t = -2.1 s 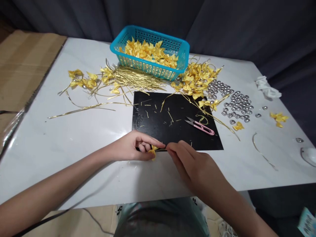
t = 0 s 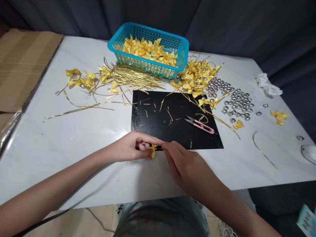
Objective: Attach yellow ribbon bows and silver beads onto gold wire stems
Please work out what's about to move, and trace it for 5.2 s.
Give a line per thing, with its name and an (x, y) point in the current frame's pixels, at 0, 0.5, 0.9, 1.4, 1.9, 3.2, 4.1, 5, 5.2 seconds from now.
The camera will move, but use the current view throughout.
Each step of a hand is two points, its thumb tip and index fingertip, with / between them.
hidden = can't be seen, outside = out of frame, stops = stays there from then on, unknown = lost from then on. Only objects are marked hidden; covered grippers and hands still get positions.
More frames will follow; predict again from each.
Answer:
yellow ribbon bow: (153, 150) (151, 149) (151, 147) (155, 144) (159, 140) (155, 134) stops
left hand: (154, 155)/(163, 145) (154, 153)/(163, 144) (153, 152)/(163, 145) (155, 151)/(163, 133) (159, 141)/(154, 134) (156, 135)/(154, 138) (154, 136)/(153, 137) stops
right hand: (170, 153)/(161, 150) (167, 154)/(159, 154) (163, 156)/(155, 151) (159, 152)/(156, 155) (162, 149)/(160, 147) (157, 146)/(155, 149) (160, 147)/(155, 148) stops

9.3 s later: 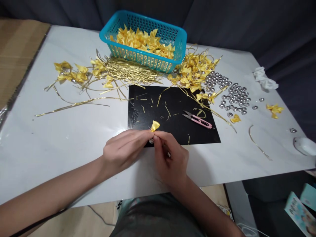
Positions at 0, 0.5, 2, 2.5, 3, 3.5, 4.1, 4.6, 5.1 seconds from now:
yellow ribbon bow: (154, 127) (153, 128) (146, 121) (147, 123) (149, 128) (148, 127) stops
silver bead: (151, 141) hidden (151, 138) (174, 124) (149, 134) (151, 134) stops
needle with gold thread: hidden hidden (173, 134) (173, 133) (173, 131) (157, 127) stops
left hand: (146, 141)/(158, 137) (148, 136)/(154, 137) (146, 120)/(146, 123) (148, 121)/(146, 125) (150, 125)/(148, 130) (148, 124)/(147, 129) stops
right hand: (157, 139)/(151, 138) (154, 137)/(151, 136) (193, 113)/(188, 119) unknown

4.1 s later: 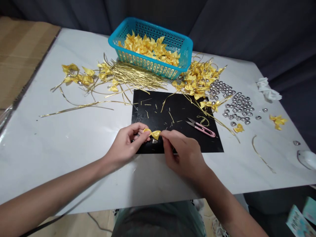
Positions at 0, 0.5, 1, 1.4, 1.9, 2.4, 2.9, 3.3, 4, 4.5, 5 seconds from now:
yellow ribbon bow: (152, 134) (151, 132) (151, 132) (151, 132) (151, 129) (151, 130) (152, 136) (153, 138) (156, 139) (158, 141) (158, 141)
silver bead: (155, 141) (155, 141) (155, 140) (155, 140) (155, 139) (154, 134) (149, 132) (151, 135) (151, 133) (152, 136) (154, 137)
left hand: (152, 131)/(149, 136) (153, 130)/(150, 133) (153, 130)/(150, 134) (153, 130)/(150, 134) (152, 129)/(150, 131) (147, 135)/(151, 136) (146, 145)/(157, 145) (148, 145)/(155, 144) (148, 145)/(154, 146) (148, 148)/(157, 150) (144, 154)/(157, 152)
right hand: (165, 140)/(158, 137) (166, 141)/(159, 137) (165, 140)/(158, 137) (165, 139)/(158, 136) (162, 141)/(157, 139) (161, 144)/(156, 139) (163, 146)/(158, 143) (163, 147)/(158, 145) (156, 142)/(158, 138) (165, 147)/(159, 151) (161, 147)/(158, 151)

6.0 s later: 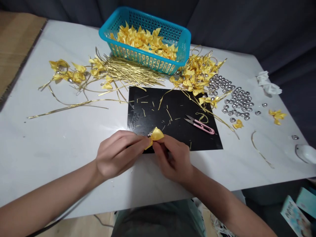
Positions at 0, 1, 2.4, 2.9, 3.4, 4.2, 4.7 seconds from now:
yellow ribbon bow: (154, 137) (155, 138) (163, 153) (160, 143) (160, 146) (150, 138) (151, 138)
silver bead: (150, 134) (146, 133) (155, 145) hidden hidden (151, 143) (151, 144)
needle with gold thread: hidden (163, 129) (211, 132) (193, 143) (179, 153) hidden hidden
left hand: (141, 142)/(151, 144) (145, 145)/(155, 144) (154, 157)/(163, 158) (149, 149)/(161, 149) (150, 151)/(159, 152) (148, 142)/(142, 143) (150, 140)/(150, 140)
right hand: (155, 145)/(153, 149) (157, 143)/(153, 151) (275, 87)/(287, 96) unknown

